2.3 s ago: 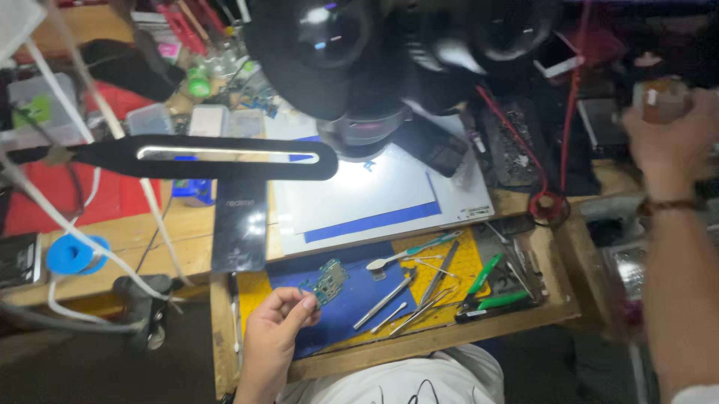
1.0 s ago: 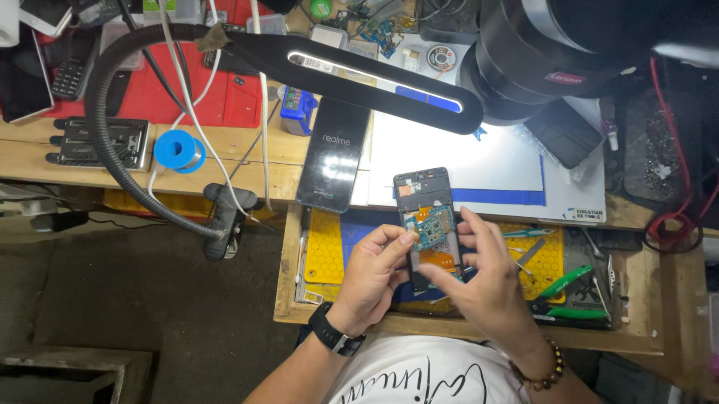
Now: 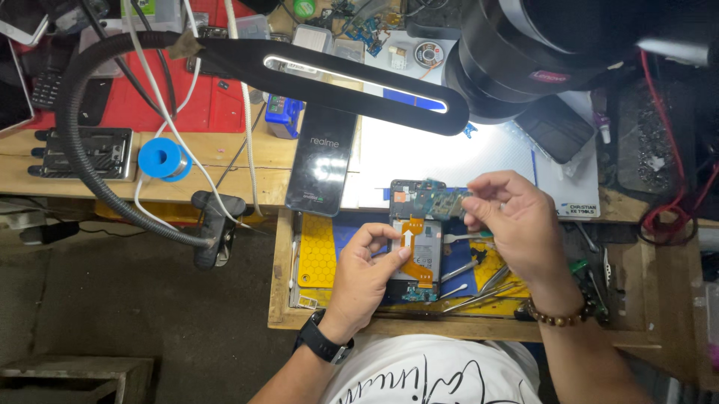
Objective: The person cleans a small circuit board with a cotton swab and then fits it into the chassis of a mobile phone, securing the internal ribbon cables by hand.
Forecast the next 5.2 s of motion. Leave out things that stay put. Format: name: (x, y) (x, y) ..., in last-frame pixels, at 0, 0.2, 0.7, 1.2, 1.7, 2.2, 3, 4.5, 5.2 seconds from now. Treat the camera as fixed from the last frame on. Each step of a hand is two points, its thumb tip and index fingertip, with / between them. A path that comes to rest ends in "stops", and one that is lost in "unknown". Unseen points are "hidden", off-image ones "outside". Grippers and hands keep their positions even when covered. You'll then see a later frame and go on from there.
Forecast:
small teal circuit board: (440, 203) (430, 197) (425, 203) (422, 204) (424, 204) (429, 208) (426, 212) (424, 221) (419, 222)
open phone chassis with orange ribbon cable: (417, 241) (416, 242) (416, 244) (416, 244) (418, 245) (423, 251) (420, 255) (417, 259) (414, 261)
left hand: (407, 251)/(401, 236) (405, 251)/(395, 229) (406, 252)/(382, 202) (408, 251)/(394, 206) (409, 253)/(392, 205) (417, 260)/(400, 209) (417, 258)/(404, 215) (414, 238)/(408, 226) (413, 238)/(405, 224)
right hand: (466, 203)/(465, 193) (460, 195)/(455, 187) (449, 199)/(446, 194) (445, 197)/(441, 192) (440, 204)/(446, 186) (444, 224)/(449, 186) (430, 231)/(440, 194) (425, 240)/(427, 204) (421, 240)/(421, 205)

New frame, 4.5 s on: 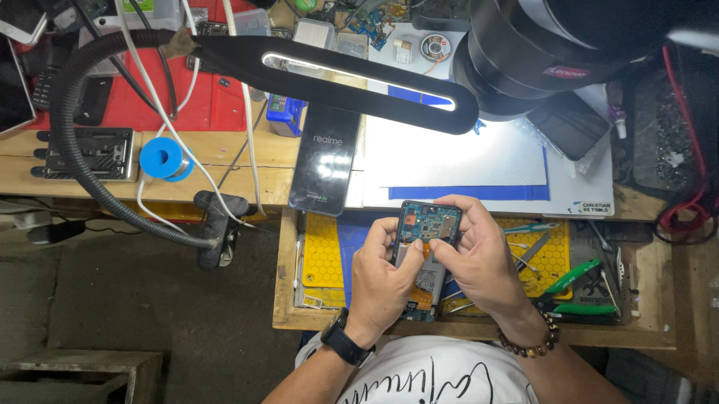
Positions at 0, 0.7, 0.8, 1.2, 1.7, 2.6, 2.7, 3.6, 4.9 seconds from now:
small teal circuit board: (430, 222) (425, 223) (426, 223) (429, 221) (427, 222) (424, 223) (426, 222) (426, 224) (452, 209)
open phone chassis with orange ribbon cable: (424, 261) (420, 264) (421, 264) (422, 262) (420, 262) (417, 264) (419, 263) (416, 269) (438, 251)
light gray charging cable with yellow tag: (250, 146) (250, 146) (250, 146) (250, 146) (250, 146) (250, 146) (250, 146) (250, 146) (261, 187)
left hand: (421, 241)/(414, 228) (419, 241)/(411, 226) (419, 243)/(411, 226) (409, 245)/(417, 233) (409, 244)/(415, 236) (409, 244)/(414, 237) (410, 244)/(413, 237) (405, 257)/(405, 228) (280, 234)/(269, 229)
right hand: (431, 242)/(433, 205) (427, 242)/(427, 206) (428, 241)/(428, 205) (432, 242)/(430, 204) (430, 243)/(429, 206) (420, 242)/(425, 207) (420, 241)/(425, 206) (419, 237)/(426, 203) (442, 221)/(451, 193)

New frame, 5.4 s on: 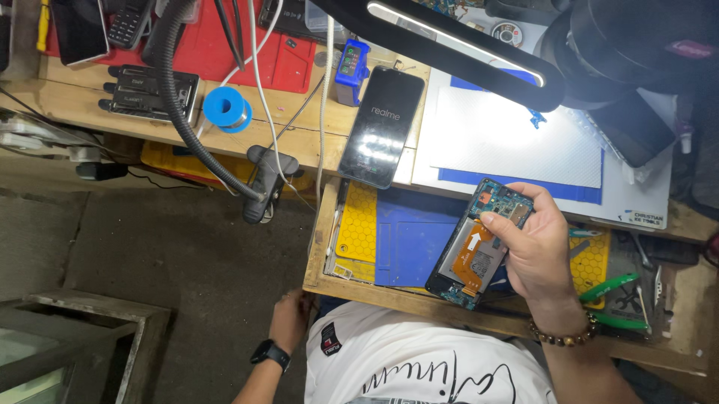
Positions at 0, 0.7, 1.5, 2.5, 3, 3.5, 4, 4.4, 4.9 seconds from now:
small teal circuit board: (503, 204) (520, 151) (546, 145) (521, 148) (517, 153) (519, 148) (513, 151) (478, 172) (455, 182)
open phone chassis with orange ribbon cable: (479, 244) (485, 195) (504, 183) (479, 184) (471, 186) (472, 185) (469, 190) (445, 215) (429, 225)
light gray charging cable with yellow tag: (320, 168) (296, 186) (310, 177) (307, 180) (307, 181) (299, 181) (291, 193) (282, 206) (308, 194)
left hand: (306, 296)/(307, 292) (333, 281)/(322, 269) (399, 244)/(407, 227) (406, 247)/(402, 236) (400, 243)/(397, 234) (414, 273)/(363, 217) (403, 341)/(406, 313) (357, 234)/(359, 217) (389, 237)/(400, 239)
right hand: (491, 213)/(502, 188) (509, 160)/(520, 136) (533, 151)/(546, 131) (506, 154)/(521, 137) (501, 160)/(522, 141) (502, 156)/(523, 135) (495, 161)/(515, 140) (462, 183)/(479, 154) (439, 192)/(455, 163)

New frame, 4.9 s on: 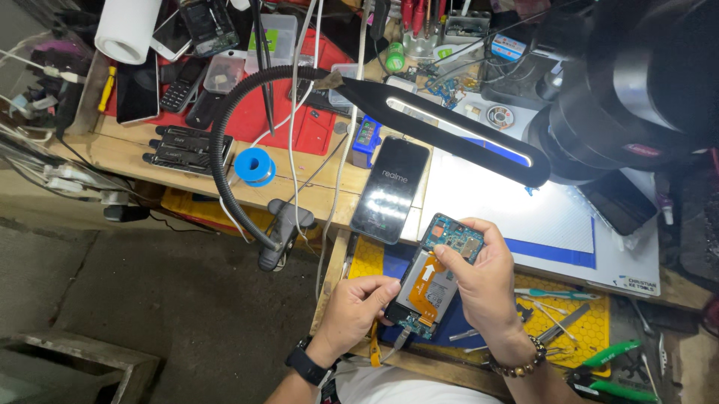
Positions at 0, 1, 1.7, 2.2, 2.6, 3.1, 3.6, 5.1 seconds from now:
left hand: (395, 286)/(405, 289) (401, 296)/(404, 287) (412, 311)/(411, 289) (419, 315)/(414, 292) (418, 319)/(413, 296) (420, 322)/(414, 296) (425, 320)/(415, 292) (424, 317)/(415, 290)

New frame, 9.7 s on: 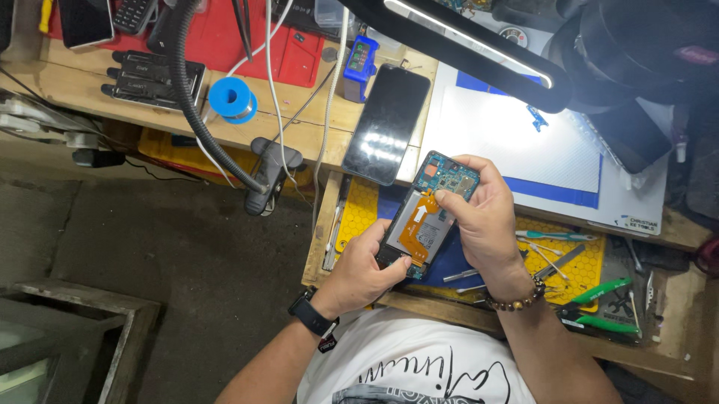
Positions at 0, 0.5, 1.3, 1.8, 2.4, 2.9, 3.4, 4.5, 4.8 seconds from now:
left hand: (409, 260)/(407, 236) (407, 258)/(408, 235) (412, 257)/(409, 233) (417, 260)/(408, 230) (414, 208)/(412, 198) (430, 198)/(427, 193) (431, 200)/(425, 194) (401, 294)/(377, 281) (398, 285)/(385, 273)

